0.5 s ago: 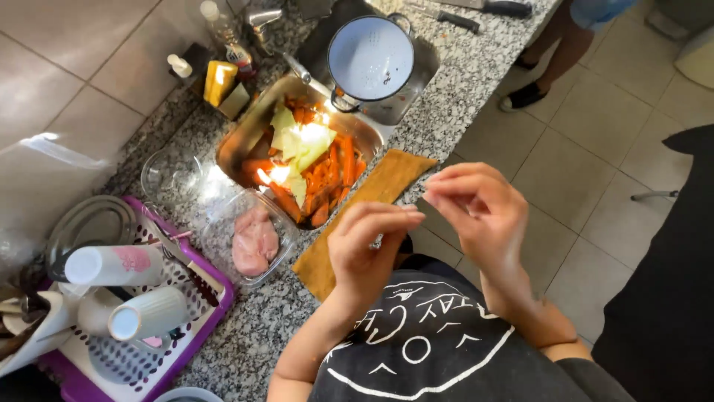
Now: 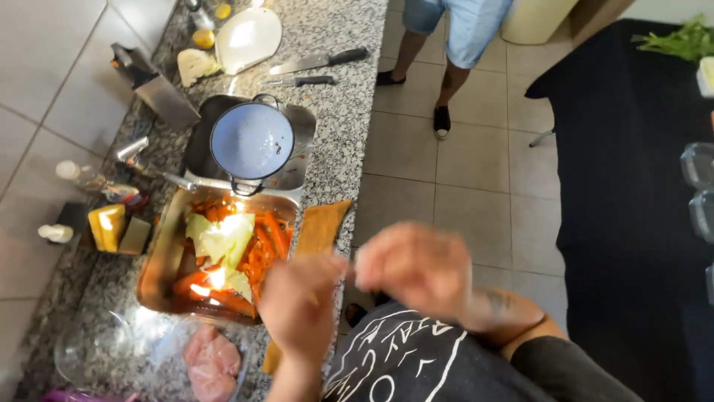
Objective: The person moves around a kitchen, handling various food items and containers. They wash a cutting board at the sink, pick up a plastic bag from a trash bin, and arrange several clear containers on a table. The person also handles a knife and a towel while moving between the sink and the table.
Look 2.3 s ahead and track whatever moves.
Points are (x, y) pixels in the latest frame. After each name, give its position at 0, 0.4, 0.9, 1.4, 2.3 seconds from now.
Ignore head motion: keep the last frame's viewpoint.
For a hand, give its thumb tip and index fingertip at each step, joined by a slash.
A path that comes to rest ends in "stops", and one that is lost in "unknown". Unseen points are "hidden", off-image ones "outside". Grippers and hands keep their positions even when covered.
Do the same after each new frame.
left hand: (342, 277)/(361, 278) (330, 261)/(333, 259) (320, 269)/(321, 266) (254, 326)/(235, 317) unknown
right hand: (371, 255)/(369, 265) (368, 253)/(368, 255) (354, 258)/(354, 257) (339, 278)/(331, 265) (394, 232)/(388, 224)

